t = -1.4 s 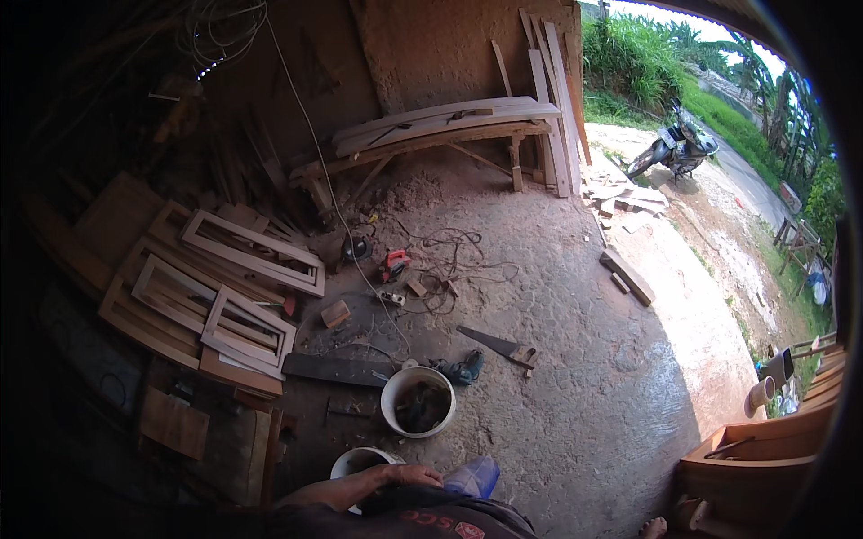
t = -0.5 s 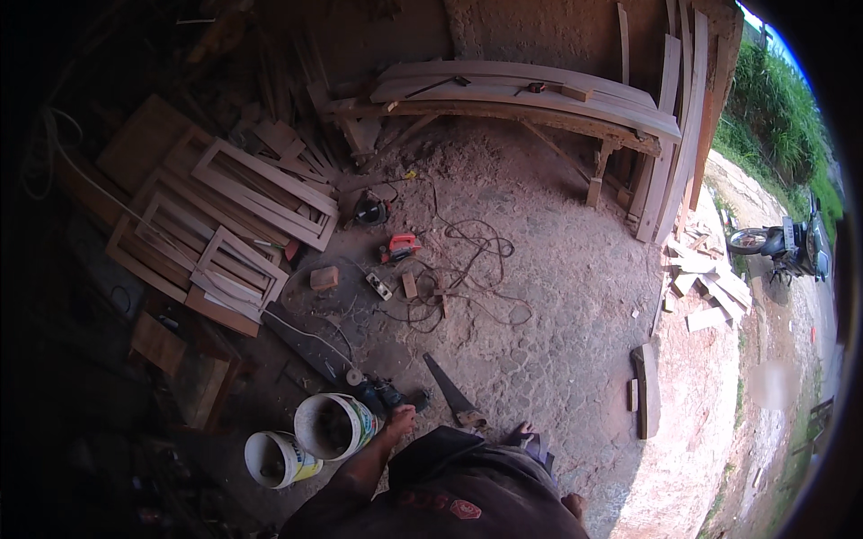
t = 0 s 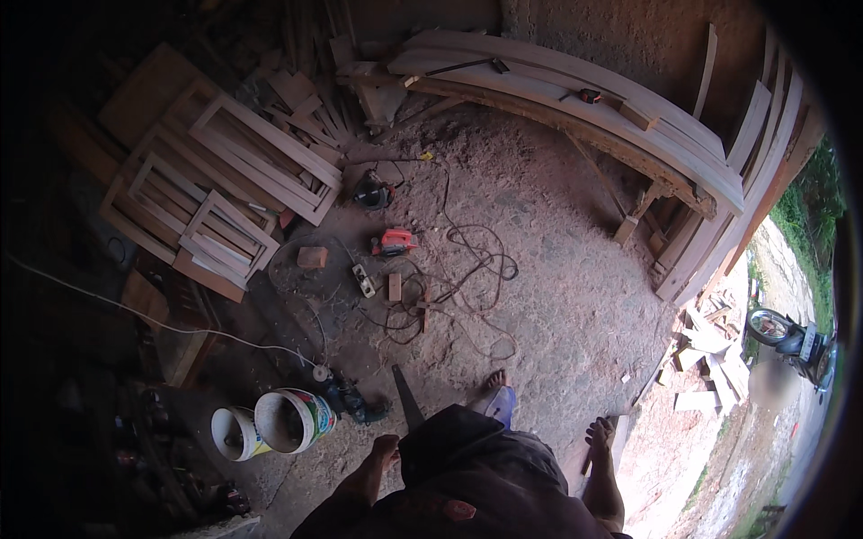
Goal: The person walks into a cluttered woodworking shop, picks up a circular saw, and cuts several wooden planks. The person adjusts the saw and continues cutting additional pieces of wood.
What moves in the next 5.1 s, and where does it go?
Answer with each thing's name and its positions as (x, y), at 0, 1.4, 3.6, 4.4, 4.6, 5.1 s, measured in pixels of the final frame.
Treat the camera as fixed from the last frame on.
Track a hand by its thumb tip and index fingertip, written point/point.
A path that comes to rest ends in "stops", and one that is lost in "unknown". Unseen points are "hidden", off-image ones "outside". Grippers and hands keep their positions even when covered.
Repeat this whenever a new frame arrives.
red and grey circular saw: (371, 193) (371, 193) (374, 196) (371, 196) (364, 183) (366, 164)
left hand: (399, 435)/(402, 435) (410, 259)/(411, 265) (410, 196)/(405, 204) (379, 206)/(372, 208) (376, 210)/(369, 213) (364, 193)/(359, 196)
right hand: (596, 421)/(596, 417) (511, 166)/(511, 171) (411, 207)/(406, 208) (393, 212)/(385, 213) (381, 200)/(370, 203) (376, 161)/(359, 162)

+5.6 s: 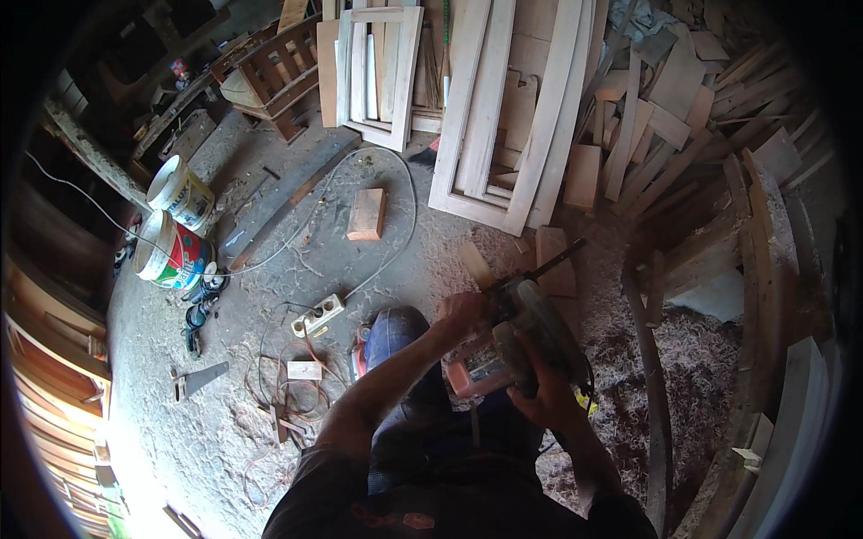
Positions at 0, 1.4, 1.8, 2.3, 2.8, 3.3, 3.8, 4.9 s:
red and grey circular saw: (512, 345) (552, 362) (544, 362) (536, 357) (549, 344) (582, 331) (584, 322) (575, 302)
wooden saw guide fence with metal bar: (484, 282) (518, 292) (486, 298) (465, 300) (410, 303) (332, 320) (383, 278) (384, 293)
left hand: (489, 312)/(479, 317) (507, 323)/(529, 334) (490, 323)/(499, 321) (481, 323)/(481, 319) (422, 321)/(427, 309) (330, 312)/(348, 305) (386, 266)/(390, 271) (511, 306)/(514, 297)
right hand: (514, 389)/(522, 331) (571, 413)/(604, 359) (570, 408)/(593, 364) (561, 407)/(583, 363) (564, 393)/(599, 340) (588, 367)/(621, 328) (576, 334)/(592, 290) (539, 335)/(541, 322)

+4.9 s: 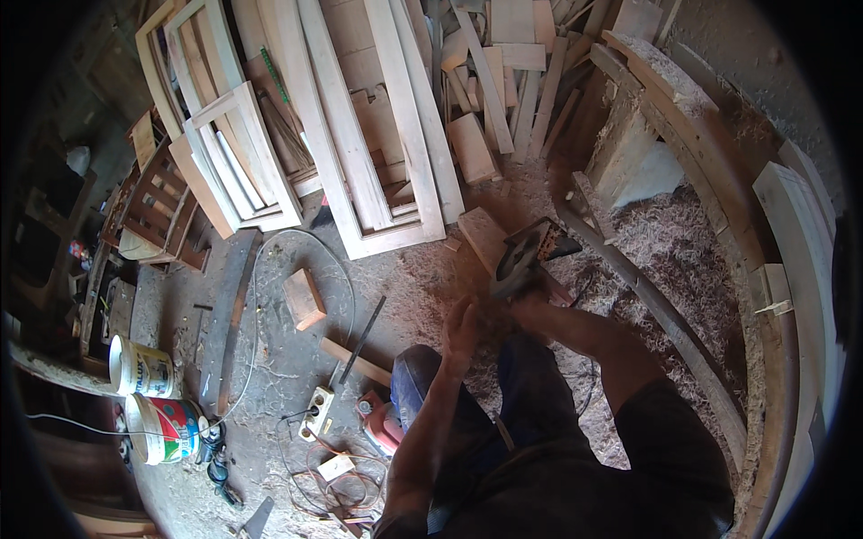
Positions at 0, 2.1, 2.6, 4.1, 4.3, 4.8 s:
red and grey circular saw: (529, 264) (521, 295) (523, 291) stops
left hand: (472, 308)/(471, 297) (495, 310)/(495, 303) (507, 305)/(496, 295) (493, 307)/(508, 309) (493, 298)/(505, 303) (494, 296)/(506, 302)
right hand: (515, 313)/(510, 300) (493, 320)/(488, 311) (483, 327)/(481, 312) (537, 276)/(543, 291) (537, 274)/(545, 283) (549, 278)/(557, 278)

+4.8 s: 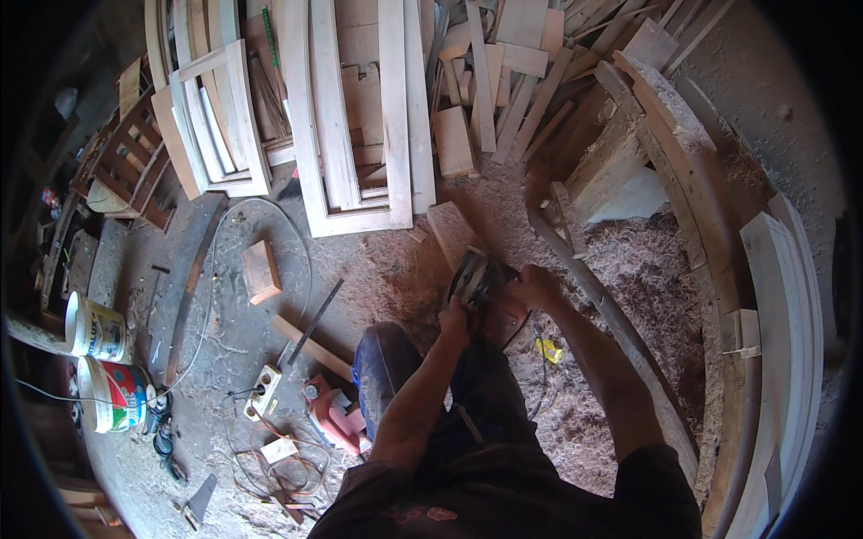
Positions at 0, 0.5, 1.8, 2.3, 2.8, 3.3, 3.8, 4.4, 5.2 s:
red and grey circular saw: (484, 290) (484, 290) (458, 296) (442, 297) (436, 315) (424, 324) (418, 327) stops
left hand: (454, 293)/(465, 300) (452, 295)/(463, 303) (422, 306)/(434, 308) (407, 292)/(410, 291) (384, 296)/(390, 298) (376, 302)/(381, 302) (372, 303)/(371, 307) stops
right hand: (512, 283)/(520, 284) (511, 272)/(515, 266) (477, 302)/(477, 303) (442, 315)/(444, 314) (400, 343)/(402, 342) (487, 290)/(483, 293) (477, 310)/(471, 302) (477, 313)/(474, 305) (480, 318)/(477, 312)

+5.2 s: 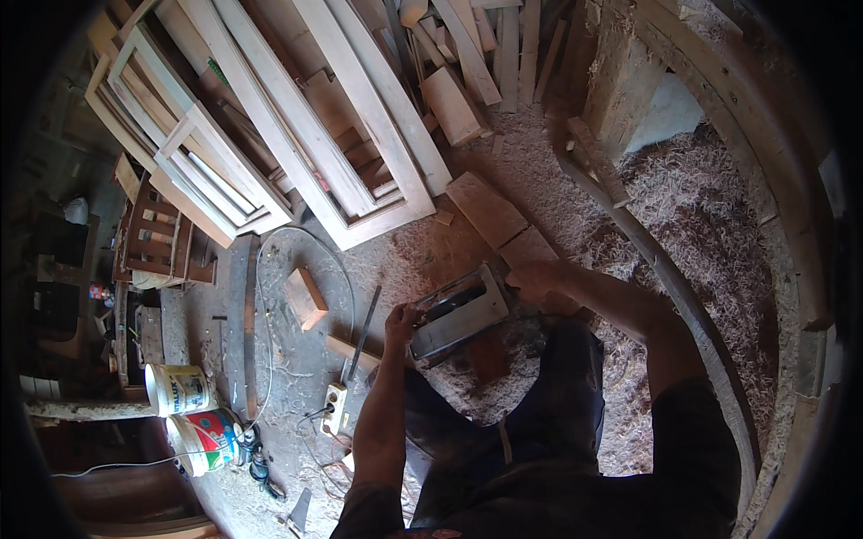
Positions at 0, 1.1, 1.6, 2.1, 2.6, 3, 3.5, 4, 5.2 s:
red and grey circular saw: (461, 319) (465, 317) (466, 316) (467, 314) (469, 310) (470, 310) (467, 313) (466, 316) (482, 312)
right hand: (526, 295)/(523, 289) (514, 291)/(507, 282) (515, 281)/(514, 278) (522, 286)/(513, 274) (511, 348)/(511, 340) (516, 373)/(520, 371) (511, 308)/(517, 304) (507, 306)/(493, 285) (514, 272)/(501, 260)

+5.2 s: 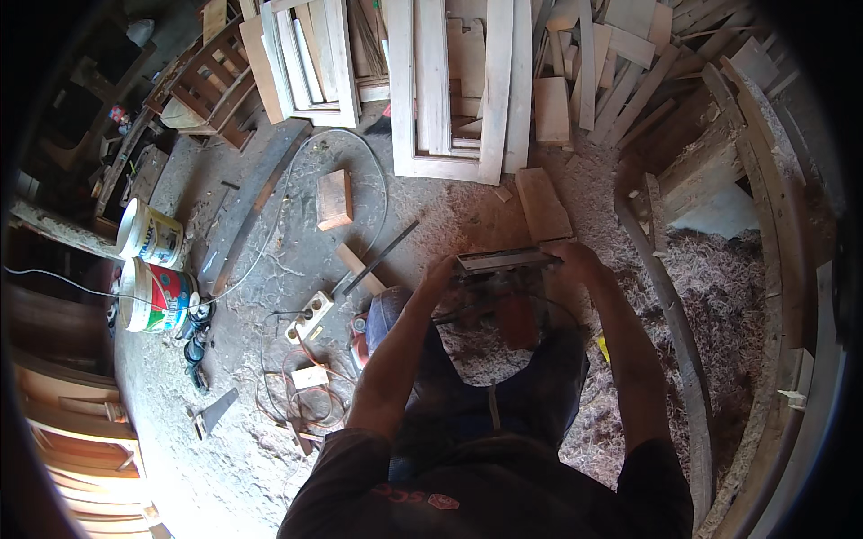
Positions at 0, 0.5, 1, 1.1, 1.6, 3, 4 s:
left hand: (454, 256)/(459, 259) (449, 271)/(452, 282) (458, 288)/(446, 278) (453, 282)/(449, 288) (456, 289)/(450, 281) (429, 271)/(432, 281) (426, 272)/(433, 282)
right hand: (552, 264)/(544, 250) (550, 264)/(542, 251) (547, 265)/(541, 252) (546, 267)/(541, 251) (544, 268)/(538, 252) (546, 266)/(543, 246) (541, 272)/(539, 268)

